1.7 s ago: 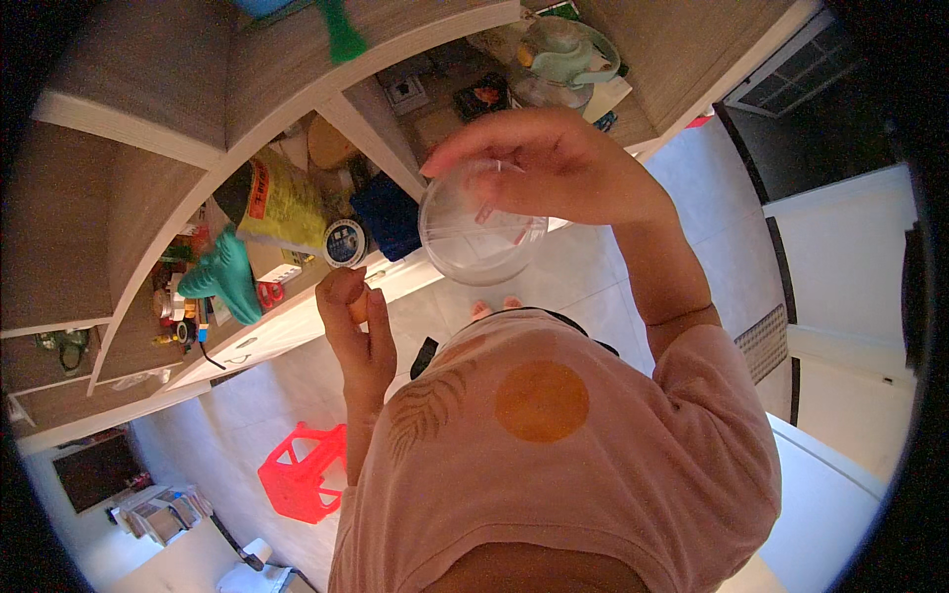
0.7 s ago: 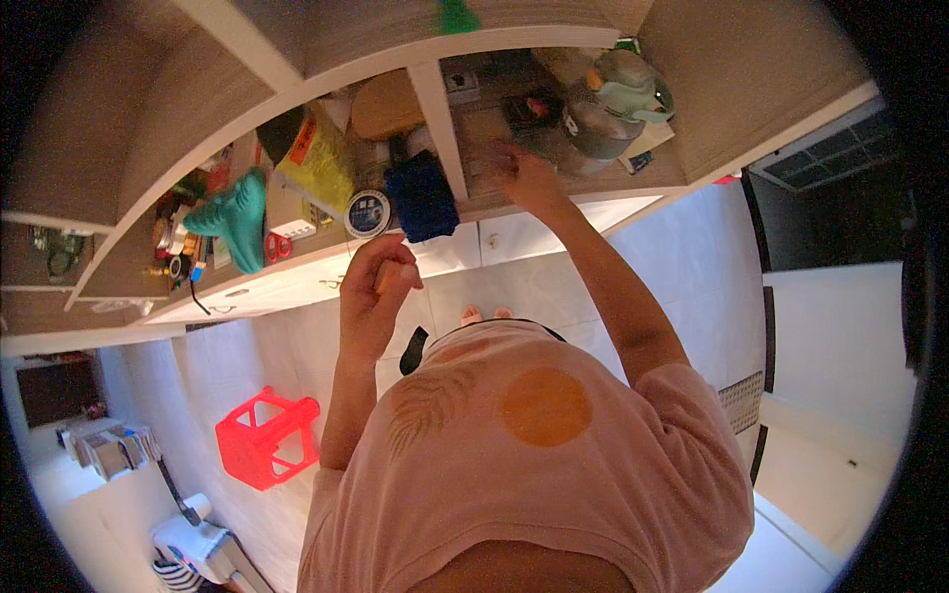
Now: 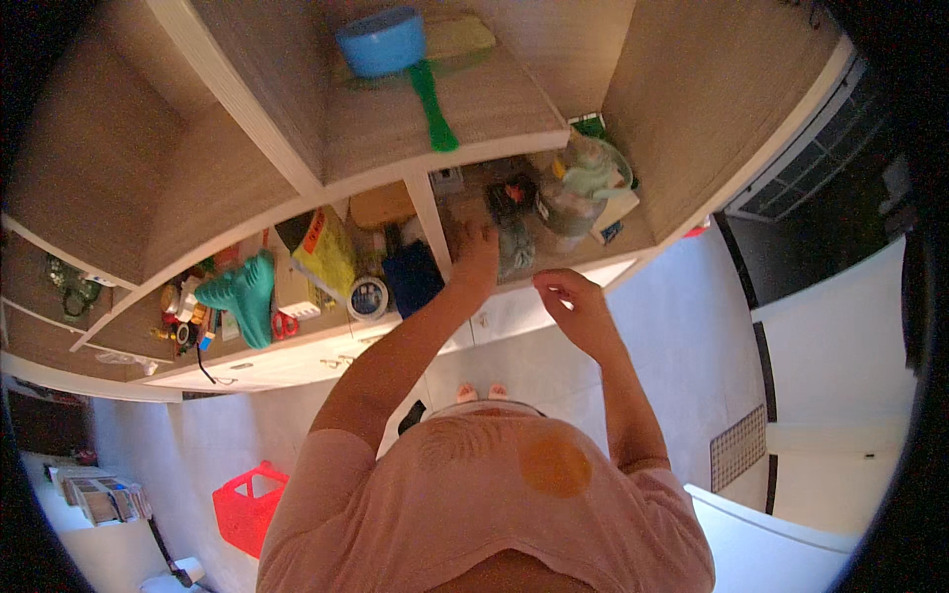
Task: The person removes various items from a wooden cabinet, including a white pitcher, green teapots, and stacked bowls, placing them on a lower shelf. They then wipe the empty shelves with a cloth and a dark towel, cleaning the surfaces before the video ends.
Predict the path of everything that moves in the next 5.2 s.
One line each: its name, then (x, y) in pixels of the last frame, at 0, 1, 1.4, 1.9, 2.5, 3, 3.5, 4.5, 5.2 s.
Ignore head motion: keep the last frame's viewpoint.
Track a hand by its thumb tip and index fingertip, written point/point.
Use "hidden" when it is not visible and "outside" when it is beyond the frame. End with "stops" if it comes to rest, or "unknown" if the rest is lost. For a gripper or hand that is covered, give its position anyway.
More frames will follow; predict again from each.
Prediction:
blue plastic bowl: (381, 43) (392, 5) (553, 294) (543, 375) (612, 324) (621, 229) (637, 230) stops
green hand fan: (417, 67) (417, 67) (417, 67) (417, 67) (417, 67) (417, 67) (417, 67) outside (657, 103)
left hand: (485, 251)/(487, 226) (504, 323)/(496, 268) (545, 365)/(512, 225) (519, 408)/(538, 329) (565, 364)/(556, 300) (593, 356)/(592, 339) (502, 316)/(500, 306) (477, 344)/(478, 334) (546, 350)/(544, 338)
right hand: (545, 289)/(540, 277) (397, 27)/outside (561, 378)/(611, 217) (547, 425)/(565, 331) (607, 354)/(623, 285) (622, 248)/(617, 209) (645, 213)/(641, 187) (752, 18)/outside (680, 213)/(678, 192)

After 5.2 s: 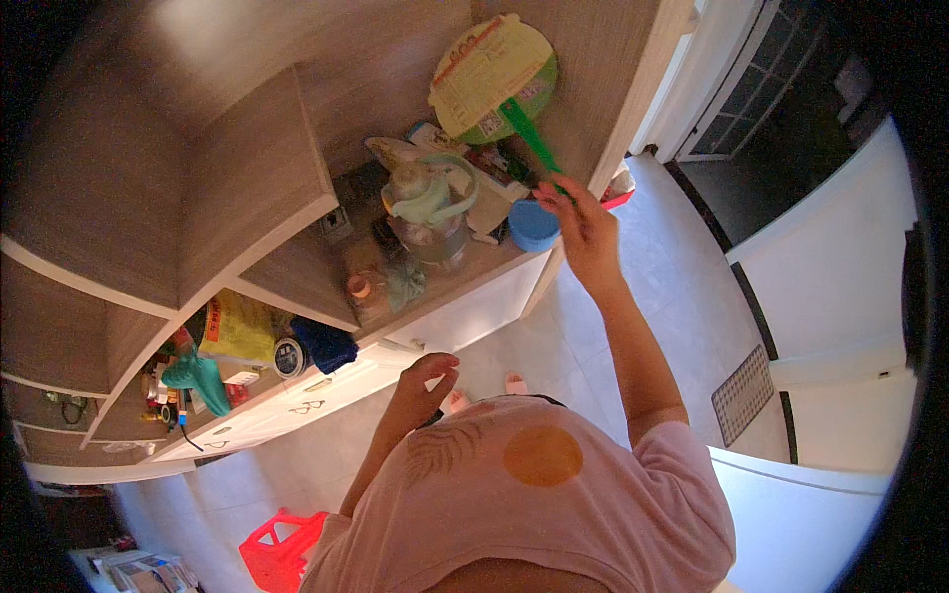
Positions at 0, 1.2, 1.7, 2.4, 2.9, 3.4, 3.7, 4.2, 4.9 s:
green hand fan: (497, 86) (432, 195) stops
pale green cloth: (403, 282) (407, 303) (336, 133) (249, 187) (200, 247) (193, 283) (195, 276) (190, 256) (217, 131)
left hand: (455, 375)/(454, 362) (407, 403)/(407, 391) (414, 391)/(416, 381) (393, 398)/(392, 386) (386, 401)/(384, 389) (383, 399)/(380, 387) (384, 399)/(382, 387) (385, 398)/(384, 387) (378, 401)/(375, 392)
right hand: (563, 201)/(556, 177) (424, 289)/(418, 279) (374, 142)/(345, 105) (246, 198)/(238, 192) (195, 249)/(187, 250) (211, 269)/(189, 288) (215, 258)/(196, 286) (199, 252)/(190, 246) (221, 135)/(219, 127)

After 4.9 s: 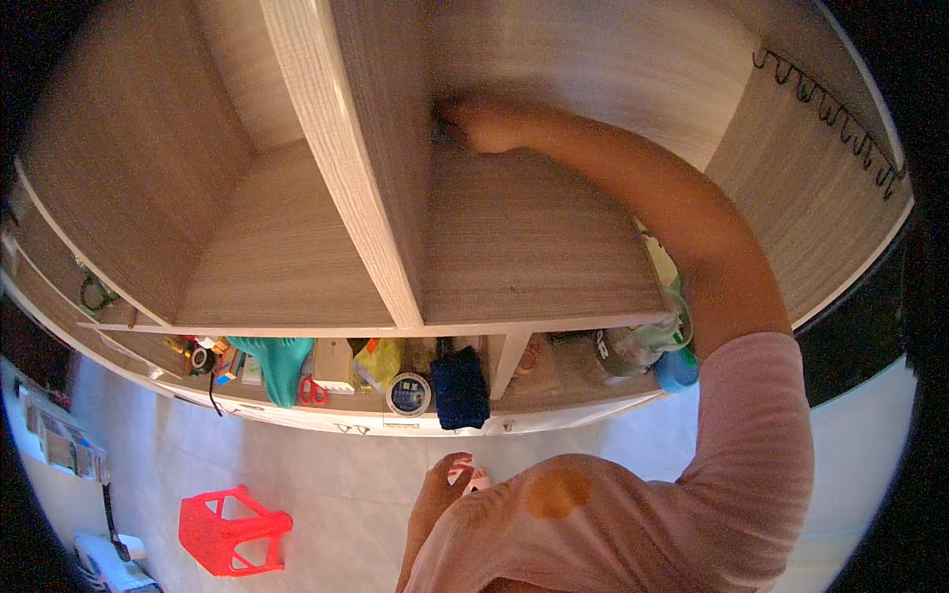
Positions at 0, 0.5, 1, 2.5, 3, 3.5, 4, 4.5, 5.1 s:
pale green cloth: (443, 127) (442, 129) (438, 132) (659, 297) (554, 151) (444, 196) (453, 226) (430, 269) (580, 212)
left hand: (473, 469)/(469, 459) (469, 474)/(463, 462) (469, 469)/(466, 458) (525, 485)/(526, 474) (506, 502)/(501, 489) (489, 496)/(481, 482) unknown
right hand: (450, 135)/(445, 124) (453, 130)/(437, 114) (461, 133)/(445, 121) (680, 281)/(654, 263) (565, 156)/(546, 142) (467, 189)/(456, 180) (492, 220)/(478, 209) (463, 264)/(437, 257) (598, 218)/(577, 205)

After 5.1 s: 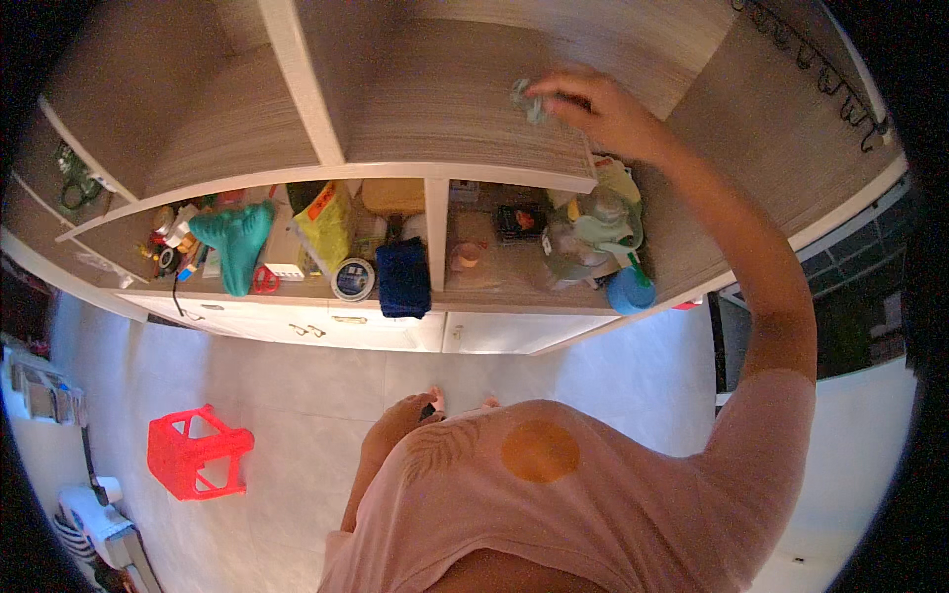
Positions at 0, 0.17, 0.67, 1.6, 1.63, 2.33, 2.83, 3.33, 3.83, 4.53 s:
pale green cloth: (529, 101) (547, 65) (530, 46) (555, 137) (554, 139) (514, 115) (667, 365) (652, 477) (687, 457) (655, 394)
right hand: (548, 108)/(528, 95) (549, 71)/(539, 57) (541, 52)/(536, 40) (574, 145)/(555, 135) (573, 147)/(554, 134) (519, 117)/(516, 105) (697, 374)/(675, 329) (680, 476)/(670, 463) (705, 456)/(697, 444) (674, 390)/(661, 387)

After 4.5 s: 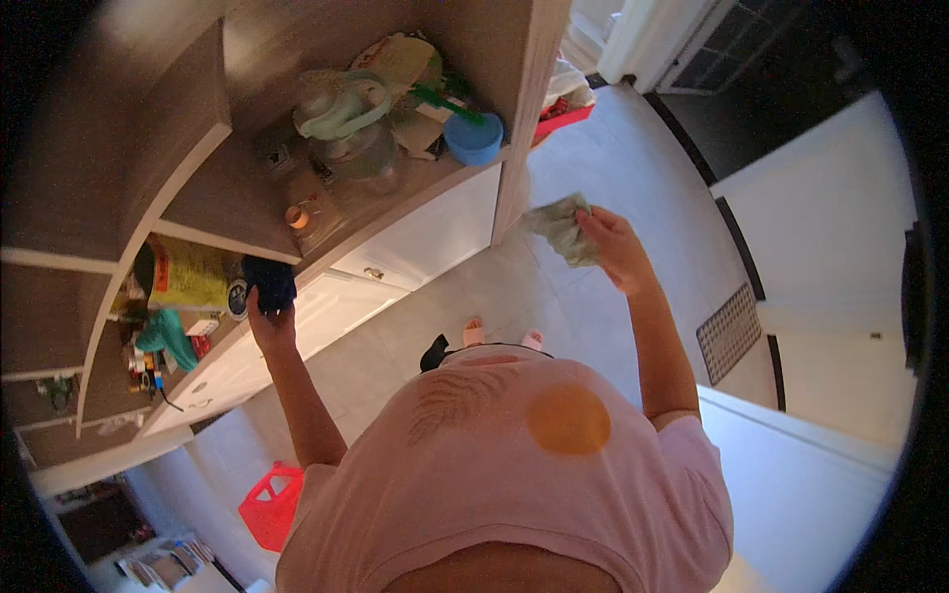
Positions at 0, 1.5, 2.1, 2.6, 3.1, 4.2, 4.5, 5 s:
pale green cloth: (564, 228) (423, 191) (414, 190) stops
dark blue towel: (270, 283) (332, 367) (342, 380) (290, 413) (218, 439) (175, 149) (149, 174) (121, 199)
left hand: (252, 289)/(259, 279) (308, 391)/(317, 361) (328, 399)/(333, 364) (279, 413)/(269, 390) (225, 441)/(215, 415) (88, 300)/(75, 294) (74, 243)/(53, 228) (76, 247)/(56, 220)
right hand: (582, 212)/(568, 216) (428, 185)/(437, 179) (405, 237)/(398, 222) (302, 372)/(295, 363) (228, 420)/(229, 408) (160, 165)/(151, 137) (161, 197)/(140, 173) (138, 219)/(127, 210)

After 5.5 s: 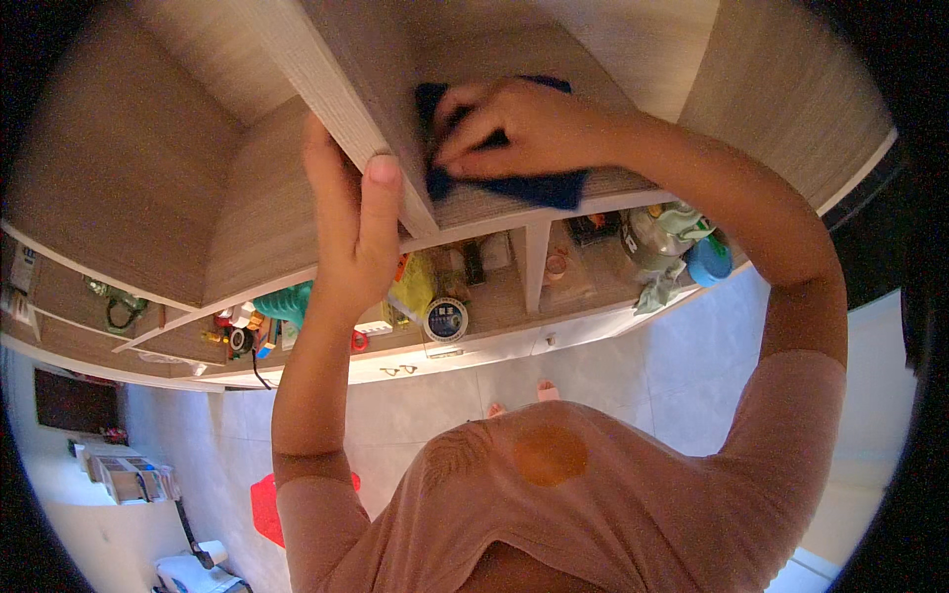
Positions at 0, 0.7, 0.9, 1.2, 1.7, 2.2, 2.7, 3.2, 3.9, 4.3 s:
dark blue towel: (501, 145) (465, 68) (450, 68) (473, 71) (459, 68) (601, 52) (526, 46) (557, 73) (622, 211) (416, 396)
left hand: (385, 159)/(339, 92) (379, 174)/(340, 115) (380, 179)/(337, 117) (388, 177)/(341, 109) (386, 180)/(331, 113) (375, 174)/(329, 113) (372, 166)/(334, 110) (374, 171)/(337, 112) (371, 174)/(318, 134) (281, 366)/(262, 369)
right hand: (463, 174)/(447, 164) (432, 57)/(437, 53) (426, 52)/(428, 45) (431, 57)/(420, 46) (430, 51)/(426, 44) (567, 24)/(566, 22) (506, 36)/(505, 25) (538, 63)/(535, 53) (599, 194)/(600, 173) (428, 407)/(397, 373)

